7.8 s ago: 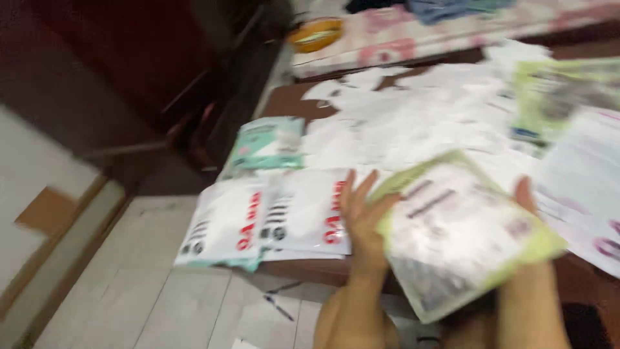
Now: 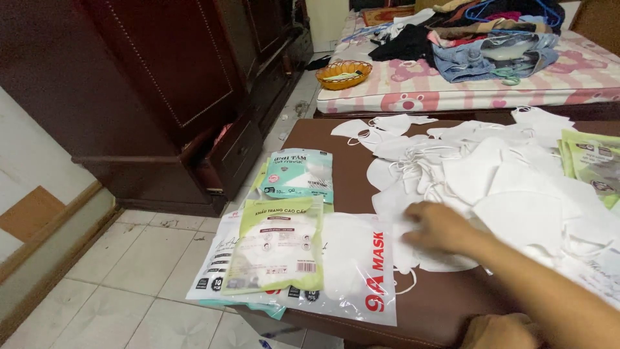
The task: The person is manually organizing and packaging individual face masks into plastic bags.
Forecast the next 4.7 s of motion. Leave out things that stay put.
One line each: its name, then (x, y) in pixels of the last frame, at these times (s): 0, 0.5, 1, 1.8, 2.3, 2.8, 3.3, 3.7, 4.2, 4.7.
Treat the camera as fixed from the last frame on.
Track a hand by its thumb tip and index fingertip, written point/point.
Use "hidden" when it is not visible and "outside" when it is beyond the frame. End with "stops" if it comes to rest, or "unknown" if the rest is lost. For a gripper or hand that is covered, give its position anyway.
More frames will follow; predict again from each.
stack of white face masks: (431, 238) (450, 219) (478, 281) (499, 255) (509, 255) (484, 257) (490, 244) (473, 244) (464, 248) (461, 252)
right hand: (410, 235)/(408, 214) (485, 201)/(483, 195) (509, 251)/(502, 246) (560, 233)/(564, 228) (530, 227)/(523, 219) (497, 237)/(498, 235) (495, 230)/(495, 227) (524, 222)/(527, 218) (523, 240)/(519, 231) (544, 243)/(561, 233)

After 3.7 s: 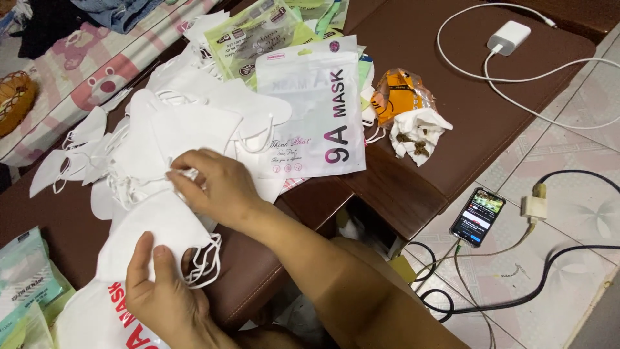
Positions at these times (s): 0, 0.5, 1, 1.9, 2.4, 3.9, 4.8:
stack of white face masks: (160, 238) (170, 239) (159, 253) (150, 243) (187, 248) (153, 252) (178, 259)
left hand: (161, 251)/(147, 237) (176, 251)/(162, 238) (164, 258)/(154, 245) (161, 253)/(150, 239) (145, 265)/(163, 247) (162, 263)/(156, 246) (123, 270)/(152, 241)
right hand: (175, 181)/(177, 173) (222, 174)/(214, 169) (229, 166)/(235, 145) (214, 165)/(214, 160) (182, 209)/(186, 206) (201, 177)/(187, 163) (205, 171)/(202, 160)

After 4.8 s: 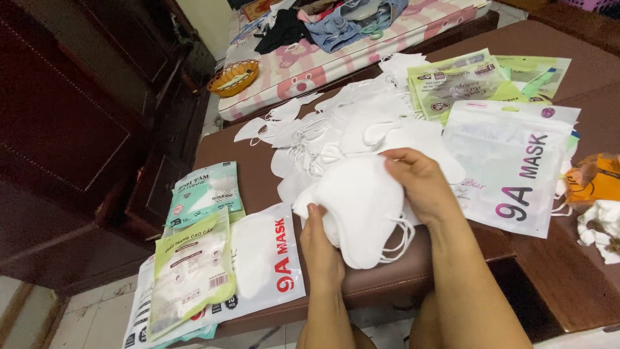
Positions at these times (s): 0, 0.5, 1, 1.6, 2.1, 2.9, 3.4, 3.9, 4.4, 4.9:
white 9A MASK bag with purple lettering: (506, 167) (506, 167) (506, 167) (510, 165) (518, 173) (509, 196) (509, 196) (534, 151) (535, 141) (535, 141)
stack of white face masks: (351, 215) (350, 213) (350, 219) (342, 215) (340, 215) (345, 208) (340, 211) stops
left hand: (313, 204)/(327, 197) (326, 208)/(337, 207) (327, 208)/(335, 209) (326, 209)/(327, 207) (327, 212)/(329, 207) (322, 210)/(333, 211) (320, 209)/(327, 204) stops
right hand: (388, 164)/(386, 156) (379, 173)/(379, 164) (371, 180)/(372, 173) (434, 172)/(459, 148) (434, 170)/(444, 151) (346, 245)/(338, 233) (531, 232)/(588, 205) (601, 164)/(615, 131) (478, 170)/(480, 147) (430, 215)/(419, 200)

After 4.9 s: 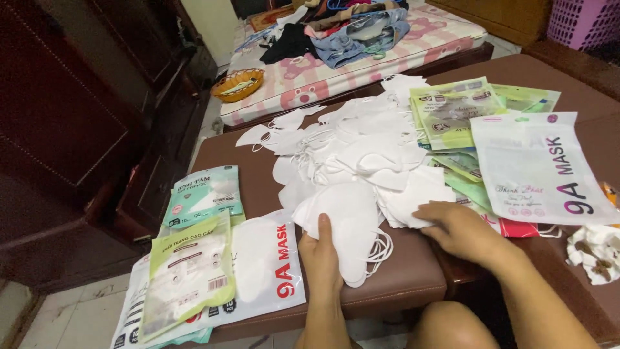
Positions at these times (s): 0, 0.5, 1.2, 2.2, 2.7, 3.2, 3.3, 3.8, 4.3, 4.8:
stack of white face masks: (341, 225) (347, 229) (346, 229) (333, 229) (339, 230) (350, 235) (348, 235) (338, 231) stops
right hand: (430, 232)/(419, 216) (453, 229)/(439, 217) (458, 182)/(444, 169) (410, 239)/(406, 193) (442, 204)/(435, 195) (393, 236)/(383, 242) (400, 230)/(380, 228) (417, 228)/(406, 202) (406, 226)/(406, 205) (403, 227)/(403, 207)

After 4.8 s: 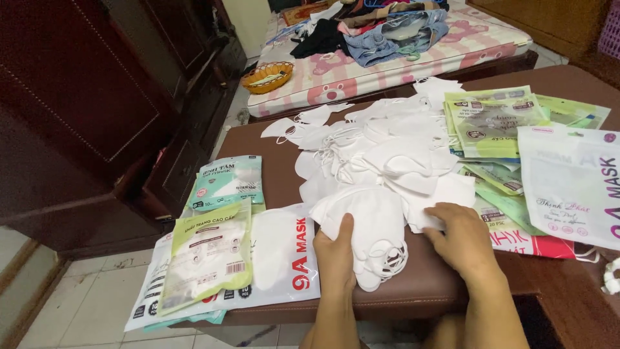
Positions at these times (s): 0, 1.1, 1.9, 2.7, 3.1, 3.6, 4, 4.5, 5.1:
stack of white face masks: (363, 229) (380, 246) (394, 261) (383, 246) (385, 247) (386, 251) (382, 251) (380, 243) (378, 240)
left hand: (347, 220)/(347, 216) (365, 226)/(365, 222) (373, 231)/(376, 232) (368, 230)/(362, 228) (367, 228)/(363, 228) (367, 229)/(363, 229) (360, 224)/(358, 223) (338, 215)/(352, 216) (356, 224)/(349, 220)
right hand: (427, 234)/(429, 213) (430, 236)/(424, 221) (389, 224)/(392, 219) (410, 186)/(407, 176) (400, 208)/(403, 193) (403, 200)/(423, 172) (419, 200)/(416, 191) (397, 225)/(407, 234) (421, 209)/(419, 194)

